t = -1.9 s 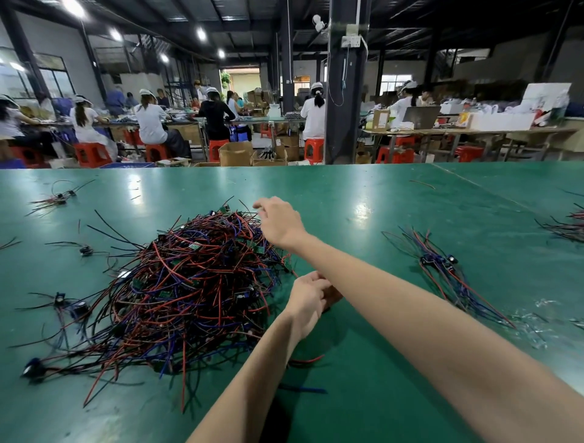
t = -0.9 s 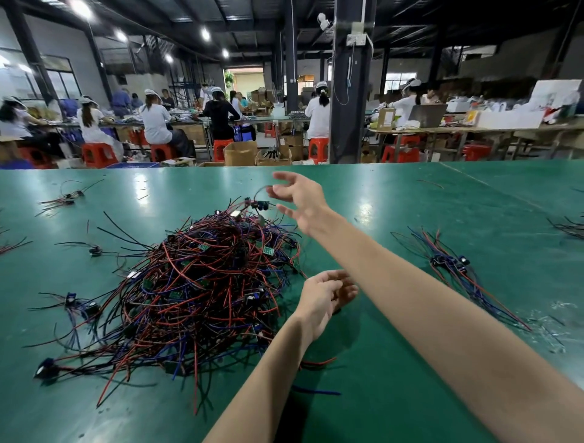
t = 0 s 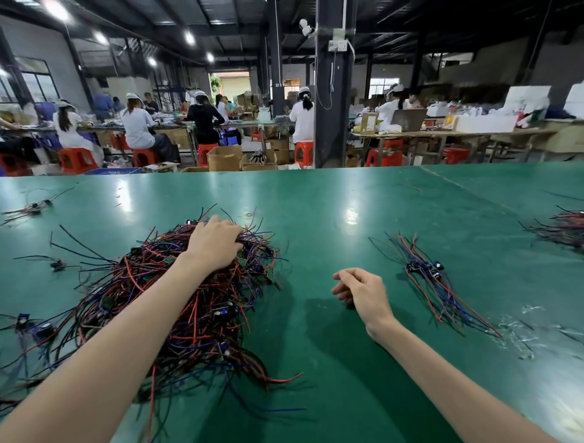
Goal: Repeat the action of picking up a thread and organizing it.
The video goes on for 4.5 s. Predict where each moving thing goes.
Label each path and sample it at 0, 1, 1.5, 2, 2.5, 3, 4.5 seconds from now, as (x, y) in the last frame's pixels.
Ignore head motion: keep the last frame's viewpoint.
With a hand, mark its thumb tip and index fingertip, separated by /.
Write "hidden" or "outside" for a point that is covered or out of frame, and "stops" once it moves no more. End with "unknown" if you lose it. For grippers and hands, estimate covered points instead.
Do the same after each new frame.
small circuit module with red, blue and black wires: hidden (236, 223) (188, 147) (314, 216) (331, 290) (331, 297) (335, 297)
left hand: (243, 242)/(240, 229) (232, 223)/(222, 221) (208, 143)/(190, 145) (306, 210)/(326, 207) (333, 299)/(318, 253) (329, 303)/(324, 294) (334, 300)/(338, 301)
right hand: (343, 274)/(334, 281) (338, 276)/(330, 284) (338, 277)/(330, 284) (340, 278)/(330, 283) (327, 275)/(320, 282) (323, 284)/(324, 282) (324, 281)/(336, 286)

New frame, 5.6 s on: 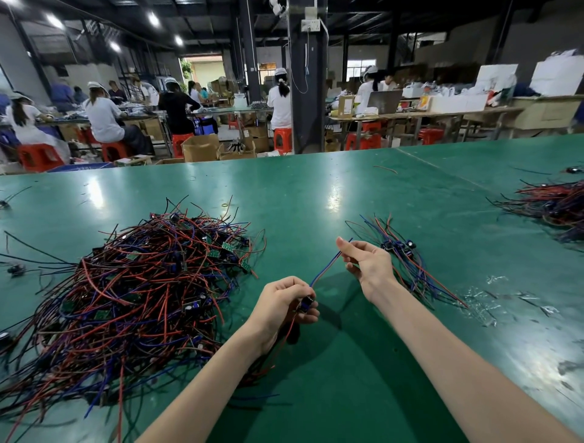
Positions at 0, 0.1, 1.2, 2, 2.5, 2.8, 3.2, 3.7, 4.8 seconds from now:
left hand: (309, 294)/(310, 299) (308, 294)/(309, 299) (307, 296)/(306, 302) (307, 295)/(306, 298) (306, 297)/(306, 301) (312, 299)/(311, 304) (309, 299)/(309, 304) (314, 301)/(318, 308) (306, 300)/(315, 308)

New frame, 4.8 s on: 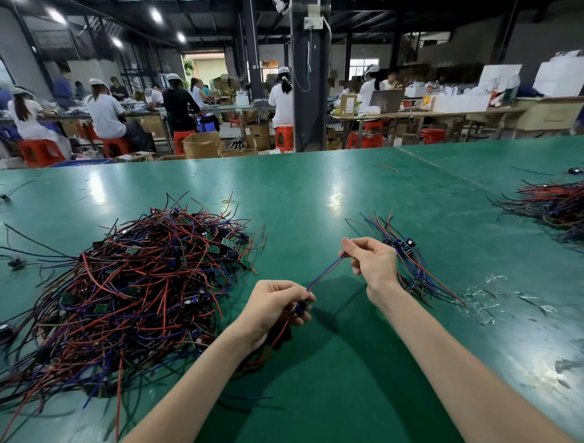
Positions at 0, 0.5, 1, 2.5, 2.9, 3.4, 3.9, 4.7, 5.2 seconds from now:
small circuit module with red, blue and black wires: (299, 307) (298, 307) (299, 309) (302, 311) (301, 312) (286, 277) (289, 277) (292, 272) (287, 269)
left hand: (305, 296)/(314, 303) (305, 295)/(312, 302) (306, 298)/(313, 306) (314, 301)/(317, 308) (315, 301)/(316, 307) (287, 265)/(292, 266) (287, 265)/(294, 266) (296, 274)/(300, 280) (295, 280)/(295, 273)
right hand: (341, 241)/(346, 247) (342, 236)/(350, 240) (345, 244)/(353, 250) (341, 239)/(351, 246) (340, 240)/(350, 246) (317, 236)/(300, 261) (284, 291)/(287, 293) (291, 299)/(288, 300) (288, 292)/(291, 304)

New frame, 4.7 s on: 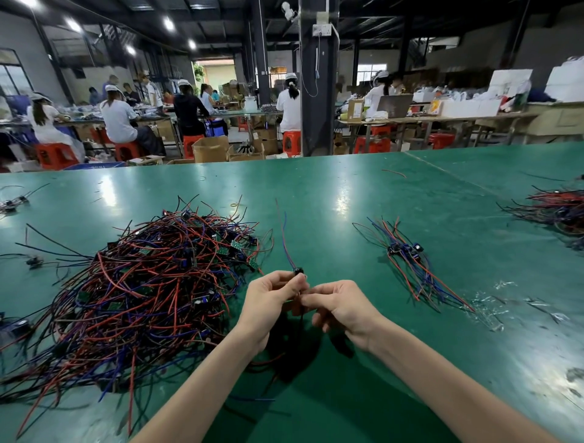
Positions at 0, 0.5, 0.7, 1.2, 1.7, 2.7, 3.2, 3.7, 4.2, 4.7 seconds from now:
small circuit module with red, blue and black wires: (299, 274) (295, 271) (296, 272) (300, 271) (294, 268) (276, 261) (264, 254) (252, 249) stops
left hand: (303, 276)/(307, 282) (302, 282)/(302, 276) (303, 283)/(303, 276) (307, 284)/(309, 275) (302, 278)/(302, 275) (286, 271)/(283, 265) (278, 261)/(274, 260) (265, 254)/(260, 253) stops
right hand: (298, 301)/(295, 302) (295, 294)/(298, 306) (297, 295)/(297, 303) (296, 303)/(299, 306) (297, 295)/(301, 306) (285, 314)/(289, 318) (286, 318)/(279, 313) (280, 325)/(273, 331) (278, 331)/(263, 325) (284, 337)/(269, 332)

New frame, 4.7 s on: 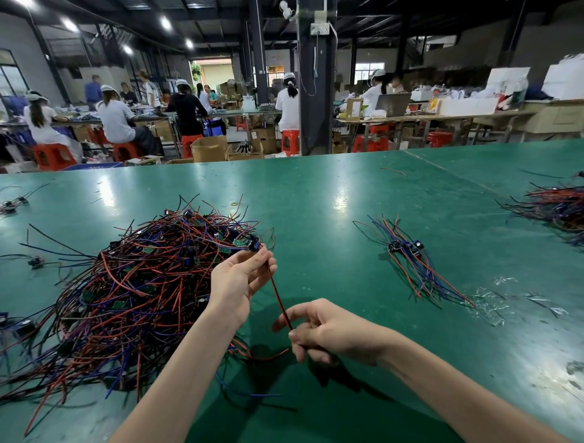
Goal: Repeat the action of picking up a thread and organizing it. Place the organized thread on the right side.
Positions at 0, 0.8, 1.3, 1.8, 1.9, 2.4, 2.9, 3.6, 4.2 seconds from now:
small circuit module with red, blue and black wires: (255, 245) (298, 266) (307, 265) (411, 233) (415, 236) (418, 245) stops
small circuit module with red, blue and black wires: hidden hidden hidden hidden hidden hidden hidden (280, 183) (320, 270)
left hand: (267, 251)/(264, 252) (308, 278)/(308, 274) (310, 276)/(310, 271) (306, 283)/(317, 280) (306, 284)/(317, 281) (306, 288)/(316, 286) (248, 239)/(253, 232) (276, 169)/(283, 173) (320, 260)/(324, 261)
right hand: (288, 333)/(273, 329) (295, 327)/(298, 343) (306, 284)/(308, 302) (406, 248)/(401, 257) (414, 253)/(411, 260) (420, 249)/(425, 247) (342, 262)/(356, 281) (344, 258)/(346, 274) (319, 264)/(318, 279)

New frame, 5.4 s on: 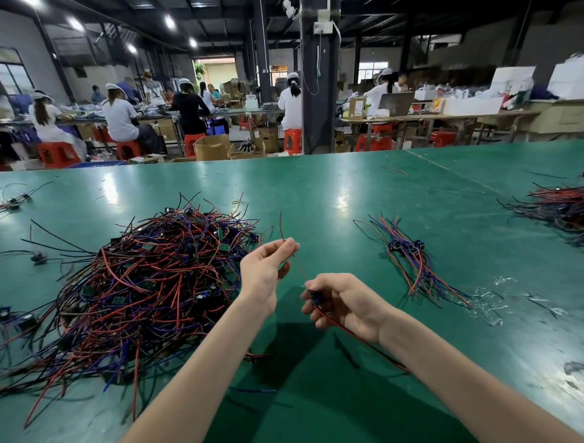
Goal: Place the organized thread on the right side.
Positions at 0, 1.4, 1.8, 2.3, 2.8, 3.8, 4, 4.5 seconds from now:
small circuit module with red, blue and black wires: (316, 298) (318, 308) (320, 310) (319, 317) (316, 312) (346, 264) stops
left hand: (294, 243)/(289, 243) (273, 240)/(266, 245) (274, 242)/(269, 252) (269, 244)/(266, 255) (263, 242)/(268, 252) (347, 285)/(347, 289) (343, 289)/(347, 289) (341, 285)/(345, 286)
right hand: (306, 288)/(304, 300) (304, 298)/(304, 312) (307, 302)/(306, 317) (302, 306)/(311, 317) (313, 316)/(303, 318) (335, 275)/(336, 261) stops

